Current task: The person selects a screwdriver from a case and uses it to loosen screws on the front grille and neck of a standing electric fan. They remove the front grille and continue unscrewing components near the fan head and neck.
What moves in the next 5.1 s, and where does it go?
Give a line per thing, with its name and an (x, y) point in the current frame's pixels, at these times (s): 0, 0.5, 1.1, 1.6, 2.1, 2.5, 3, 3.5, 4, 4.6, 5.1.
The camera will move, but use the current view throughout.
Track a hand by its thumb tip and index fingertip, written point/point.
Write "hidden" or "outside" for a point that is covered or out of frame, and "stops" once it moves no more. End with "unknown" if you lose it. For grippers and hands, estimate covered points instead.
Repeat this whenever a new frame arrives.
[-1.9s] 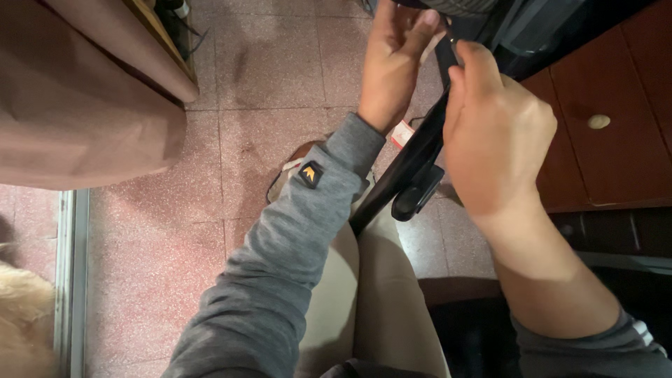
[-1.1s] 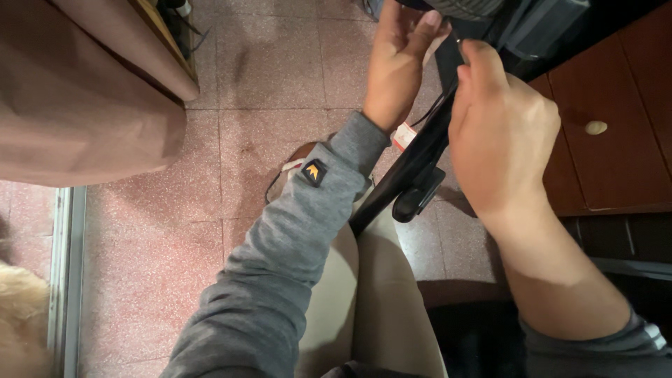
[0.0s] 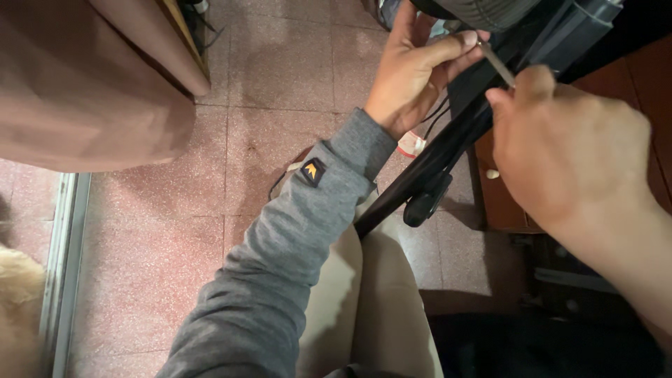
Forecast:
metal-shaft screwdriver: (501, 68) (503, 52) (475, 54) hidden hidden hidden hidden hidden (476, 26) (466, 27) (461, 28)
black standing electric fan: (470, 118) (478, 110) (464, 127) (449, 131) (454, 124) (456, 121) (455, 120) (457, 120) (466, 106) (452, 110) (449, 108)
left hand: (461, 40)/outside (449, 26)/outside (434, 21)/(418, 16) (428, 15)/(416, 16) (423, 7)/(420, 2) outside outside outside outside outside outside
right hand: (504, 101)/(540, 109) (523, 61)/(545, 92) (475, 74)/(502, 81) (478, 69)/(485, 56) (484, 59)/(494, 41) (495, 52)/(510, 35) (484, 76)/(496, 49) (478, 55)/(504, 54) (487, 50)/(498, 45) (474, 35)/(449, 50) (467, 43)/(456, 57)

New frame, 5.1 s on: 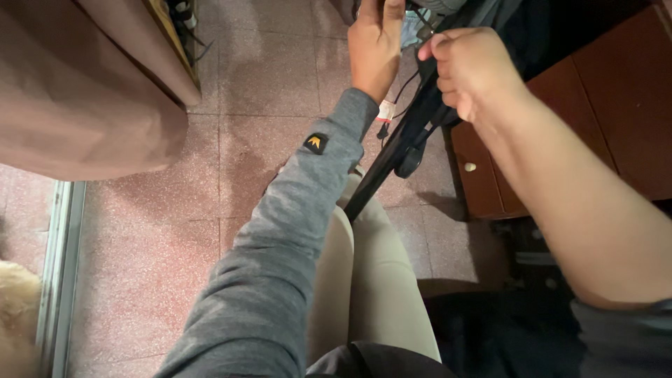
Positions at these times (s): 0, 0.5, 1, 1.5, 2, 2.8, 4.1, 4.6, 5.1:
metal-shaft screwdriver: (432, 31) (434, 30) (441, 29) (441, 25) (434, 18) (433, 34) (432, 32) (434, 24) (432, 41)
left hand: outside outside outside outside outside outside outside outside/(395, 5) outside
right hand: (437, 44)/(429, 56) (439, 41)/(441, 50) (450, 45)/(462, 41) (451, 40)/(443, 51) (459, 48)/(463, 30) (438, 46)/(426, 58) (436, 49)/(431, 54) (442, 35)/(449, 37) (439, 45)/(424, 56)

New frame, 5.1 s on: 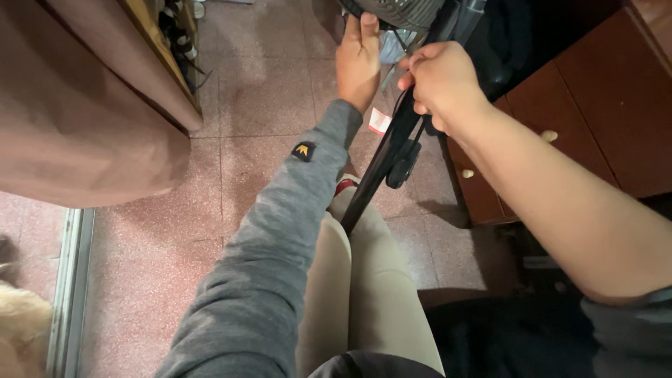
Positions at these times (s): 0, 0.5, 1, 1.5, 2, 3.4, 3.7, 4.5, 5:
metal-shaft screwdriver: (408, 54) (407, 52) (407, 52) (411, 54) (418, 51) (419, 41) (424, 46) stops
black standing electric fan: (406, 110) (406, 111) (407, 109) (412, 110) (420, 110) (415, 112) (420, 113) (415, 116) (429, 102)
left hand: (367, 17)/(370, 14) (370, 17)/(372, 12) (372, 19)/(373, 22) (376, 19)/(374, 29) (389, 19)/(380, 20) (389, 21)/(375, 5) (394, 23)/(383, 11) (392, 21)/(377, 12) (391, 24)/(385, 17)
right hand: (415, 56)/(402, 68) (416, 60)/(402, 71) (416, 60)/(402, 73) (418, 60)/(405, 72) (426, 54)/(424, 69) (437, 70)/(443, 66) (427, 62)/(435, 61) (438, 73)/(442, 69) (447, 48)/(434, 56)

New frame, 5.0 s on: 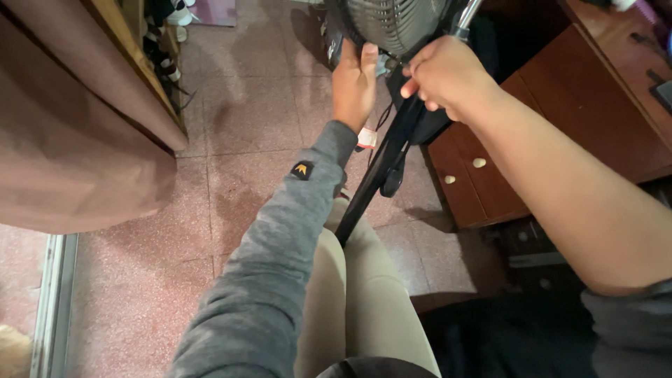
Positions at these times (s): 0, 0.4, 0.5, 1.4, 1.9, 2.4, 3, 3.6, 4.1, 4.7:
metal-shaft screwdriver: (403, 65) (401, 69) (399, 67) (401, 75) (397, 60) (398, 68) (402, 64) (398, 70) (401, 79) (403, 74)
black standing electric fan: (410, 113) (407, 113) (400, 120) (400, 120) (399, 121) (399, 116) (402, 115) (399, 119) (398, 124) (403, 118)
right hand: (422, 65)/(411, 72) (412, 79)/(408, 91) (411, 83)/(415, 85) (404, 82)/(399, 89) (421, 81)/(428, 74) (408, 73)/(398, 80) (401, 69)/(413, 83) (399, 75)/(399, 84) (409, 82)/(391, 91) (412, 79)/(398, 97)

